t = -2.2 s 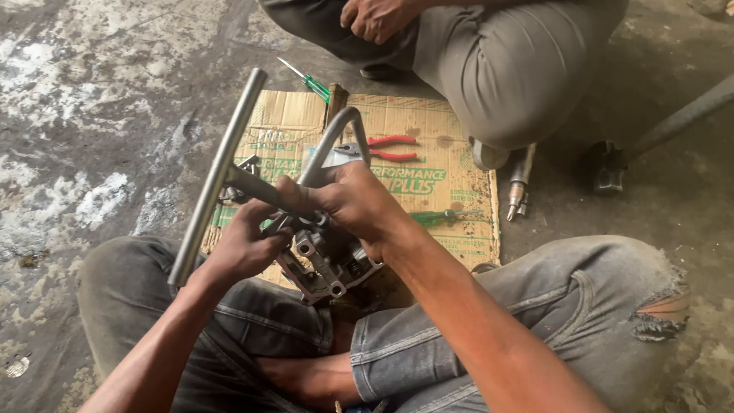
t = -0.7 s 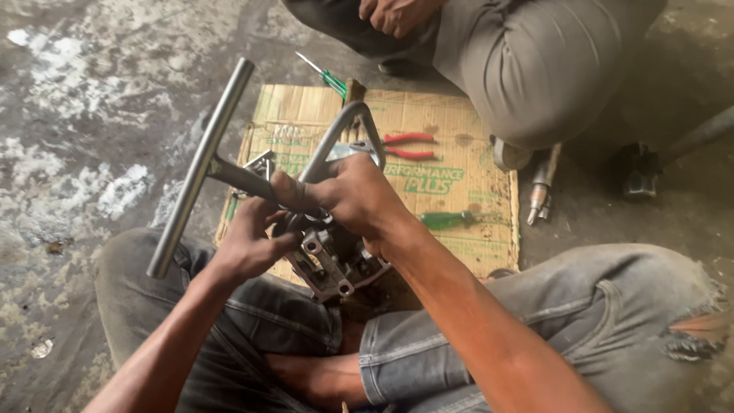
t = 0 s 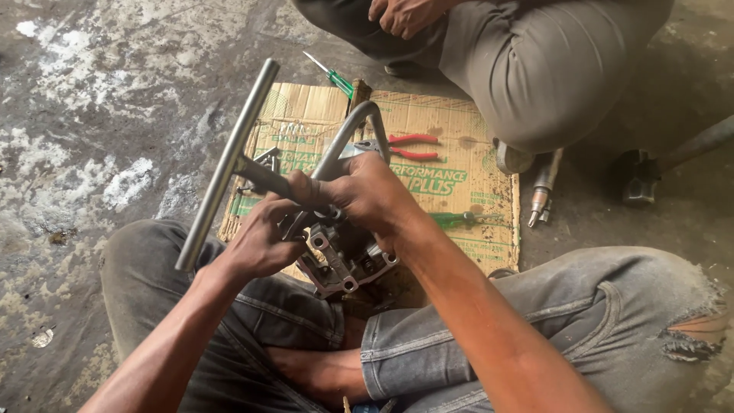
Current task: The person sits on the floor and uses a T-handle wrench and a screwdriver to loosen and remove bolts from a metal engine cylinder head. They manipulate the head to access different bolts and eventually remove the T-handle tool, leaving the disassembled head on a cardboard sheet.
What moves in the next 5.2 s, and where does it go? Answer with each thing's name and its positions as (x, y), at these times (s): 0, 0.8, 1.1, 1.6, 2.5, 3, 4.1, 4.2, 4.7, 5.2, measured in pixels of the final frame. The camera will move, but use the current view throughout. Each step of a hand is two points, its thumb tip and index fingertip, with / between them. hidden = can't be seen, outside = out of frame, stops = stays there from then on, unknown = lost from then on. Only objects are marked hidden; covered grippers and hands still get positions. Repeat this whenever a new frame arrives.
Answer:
steel T-handle tool with curved frame: (266, 179) (276, 192) (280, 188) (280, 190) (321, 165) (312, 177) (277, 189) (272, 194) (278, 185) (251, 194)
metal engine cylinder head: (344, 249) (350, 253) (348, 255) (350, 255) (359, 241) (359, 241) (357, 247) (359, 249) (356, 248) (353, 256)
left hand: (301, 244)/(318, 209) (334, 254)/(320, 207) (341, 250)/(325, 210) (339, 257)/(337, 206) (342, 211)/(338, 190) (336, 229)/(334, 208) (326, 221)/(323, 200) (326, 222)/(327, 207) (318, 225)/(329, 217) (316, 223)/(320, 204)
right hand: (291, 182)/(305, 202) (297, 192)/(314, 204) (303, 184)/(324, 211) (304, 192)/(325, 207) (367, 221)/(370, 210) (366, 223)/(371, 209) (289, 190)/(302, 200) (288, 193)/(299, 198) (294, 191)/(298, 193) (261, 194)/(287, 212)

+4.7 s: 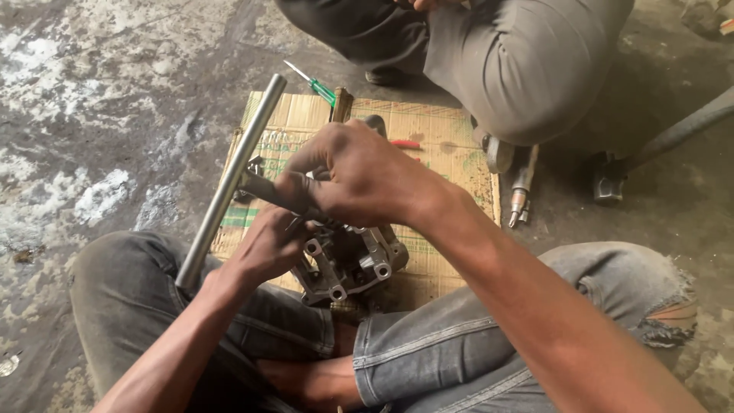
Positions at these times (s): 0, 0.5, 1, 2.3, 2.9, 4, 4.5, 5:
steel T-handle tool with curved frame: (264, 189) (236, 199) (259, 179) (261, 178) (247, 174) (289, 186) stops
metal engine cylinder head: (345, 251) (342, 260) (344, 255) (339, 242) stops
screwdriver with thick green handle: (444, 221) (444, 221) (444, 221) (444, 221) (417, 186) (352, 234) (360, 214) (355, 182)
left hand: (306, 229)/(316, 220) (303, 227)/(307, 208) (313, 225)/(312, 213) (318, 223)/(317, 209) (314, 254)/(313, 206) (325, 259)/(317, 214) stops
right hand: (282, 194)/(286, 196) (248, 198)/(275, 216) (262, 176)/(309, 208) (422, 190)/(418, 184) (422, 208)/(436, 205) (360, 237)/(366, 222) (368, 214)/(375, 210) (354, 189)/(368, 192)

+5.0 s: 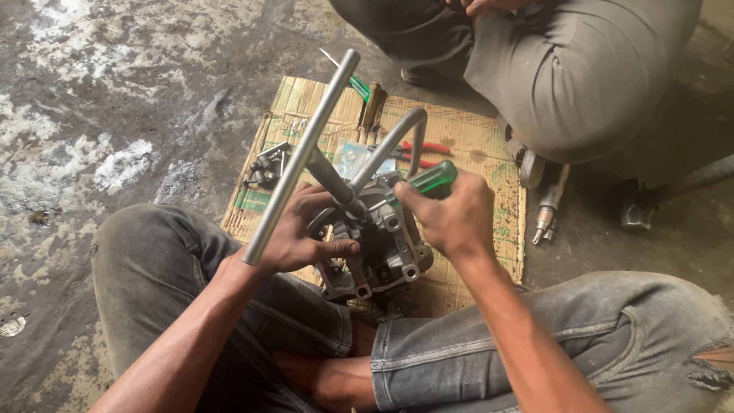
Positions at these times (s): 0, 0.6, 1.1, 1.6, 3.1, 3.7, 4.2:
steel T-handle tool with curved frame: (328, 176) (326, 173) (311, 168) (316, 168) (326, 173) (313, 171) (305, 164)
screwdriver with thick green handle: (424, 182) (426, 211) (403, 237) (419, 221) (421, 229) (433, 220) (425, 222)
left hand: (357, 255)/(353, 211) (357, 249)/(351, 208) (353, 249)/(349, 215) (353, 245)/(352, 208) (358, 248)/(351, 203) (352, 234)/(350, 210) (349, 233)/(347, 207)
right hand: (399, 188)/(409, 192) (401, 206)/(409, 208) (383, 225)/(392, 220) (396, 215)/(406, 208) (396, 221)/(409, 214) (412, 215)/(417, 209) (398, 220)/(408, 209)

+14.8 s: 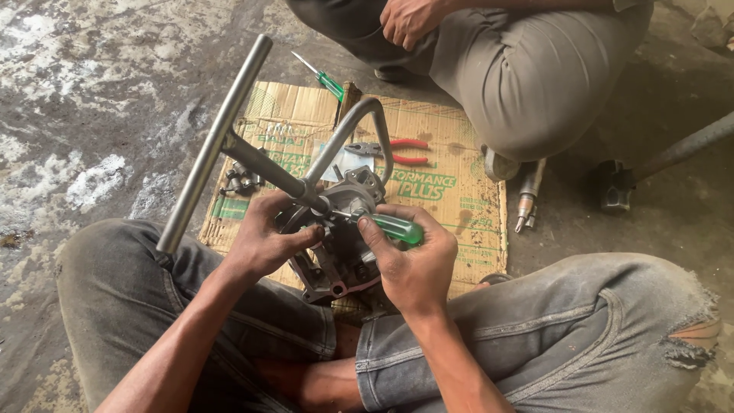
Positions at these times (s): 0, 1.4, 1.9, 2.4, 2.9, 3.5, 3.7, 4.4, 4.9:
screwdriver with thick green handle: (389, 226) (388, 227) (384, 241) (386, 231) stops
right hand: (364, 223)/(375, 212) (366, 224)/(375, 212) (362, 237)/(371, 228) (362, 226)/(375, 216) (363, 231)/(372, 222) (365, 232)/(374, 224) (368, 233)/(377, 223) (363, 228)/(372, 221) (368, 227)/(379, 219)

